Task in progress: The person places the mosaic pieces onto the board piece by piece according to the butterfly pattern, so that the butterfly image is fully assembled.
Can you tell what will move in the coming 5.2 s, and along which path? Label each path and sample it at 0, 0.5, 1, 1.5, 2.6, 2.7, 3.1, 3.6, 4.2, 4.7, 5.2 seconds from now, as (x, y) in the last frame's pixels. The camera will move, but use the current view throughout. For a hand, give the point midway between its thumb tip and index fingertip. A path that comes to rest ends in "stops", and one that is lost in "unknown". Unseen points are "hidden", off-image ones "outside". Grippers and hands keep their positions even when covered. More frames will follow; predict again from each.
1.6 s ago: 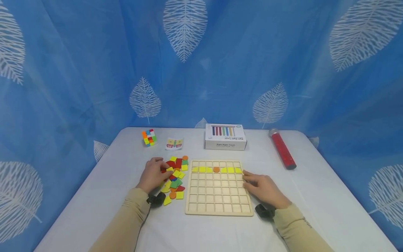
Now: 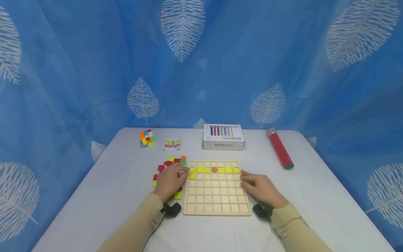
yellow square tile: (183, 168) (183, 168) (183, 168) (183, 168) (183, 168) (183, 168) (183, 168) (195, 173) (208, 176) stops
left hand: (188, 172) (173, 173) (178, 173) (175, 172) (202, 178) (199, 173) (178, 175) (196, 172) (209, 175) (205, 173) (185, 167)

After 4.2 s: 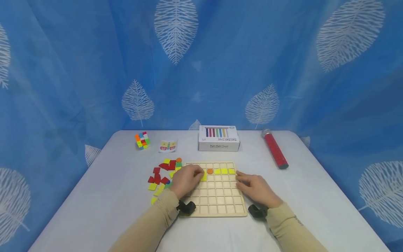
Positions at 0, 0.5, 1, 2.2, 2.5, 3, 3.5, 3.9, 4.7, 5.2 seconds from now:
green square tile: (179, 165) (179, 165) (179, 165) (196, 169) (210, 176) stops
left hand: (204, 176) (200, 175) (181, 169) (196, 170) (210, 174) (213, 175) (210, 174) (172, 170) (173, 179) (173, 178)

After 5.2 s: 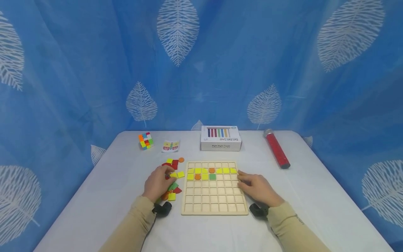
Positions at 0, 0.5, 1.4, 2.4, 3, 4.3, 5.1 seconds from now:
yellow square tile: (174, 175) (190, 171) (220, 177) stops
orange round tile: (181, 160) (181, 160) (181, 160) hidden (183, 160) (221, 173) (228, 177)
left hand: (176, 177) (192, 171) (222, 173) (204, 166) (184, 161) (222, 172) (226, 172)

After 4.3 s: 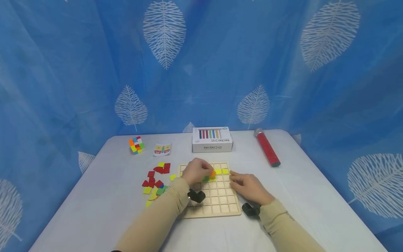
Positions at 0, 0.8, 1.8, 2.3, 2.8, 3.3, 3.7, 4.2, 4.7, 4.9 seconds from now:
yellow square tile: (147, 190) (147, 190) (148, 188) (148, 189) (148, 185) (185, 180) (224, 173) (227, 177) stops
left hand: (214, 173) (217, 173) (148, 189) (147, 193) (147, 186) (185, 179) (222, 172) (226, 175) (207, 164) (171, 171)

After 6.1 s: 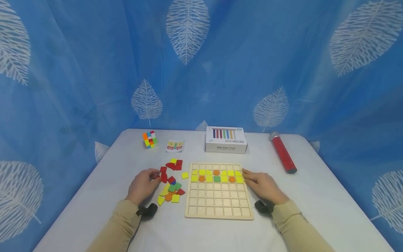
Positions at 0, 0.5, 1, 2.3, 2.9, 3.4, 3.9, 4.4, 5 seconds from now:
yellow quarter-circle tile: (164, 192) hidden hidden (162, 184) (162, 185) (178, 186) (193, 188) stops
left hand: (160, 178) (164, 192) (177, 202) (165, 186) (163, 189) (185, 189) (192, 193) (195, 193) (170, 170)

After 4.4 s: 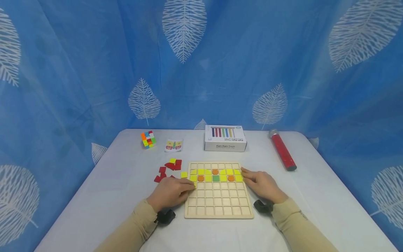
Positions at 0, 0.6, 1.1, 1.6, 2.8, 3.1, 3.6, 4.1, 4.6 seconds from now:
yellow square tile: (173, 161) (173, 161) (174, 161) (166, 166) (199, 180) (201, 184) stops
left hand: (195, 193) (169, 170) (174, 166) (166, 164) (200, 178) (203, 182) (204, 185) (189, 176) (171, 170)

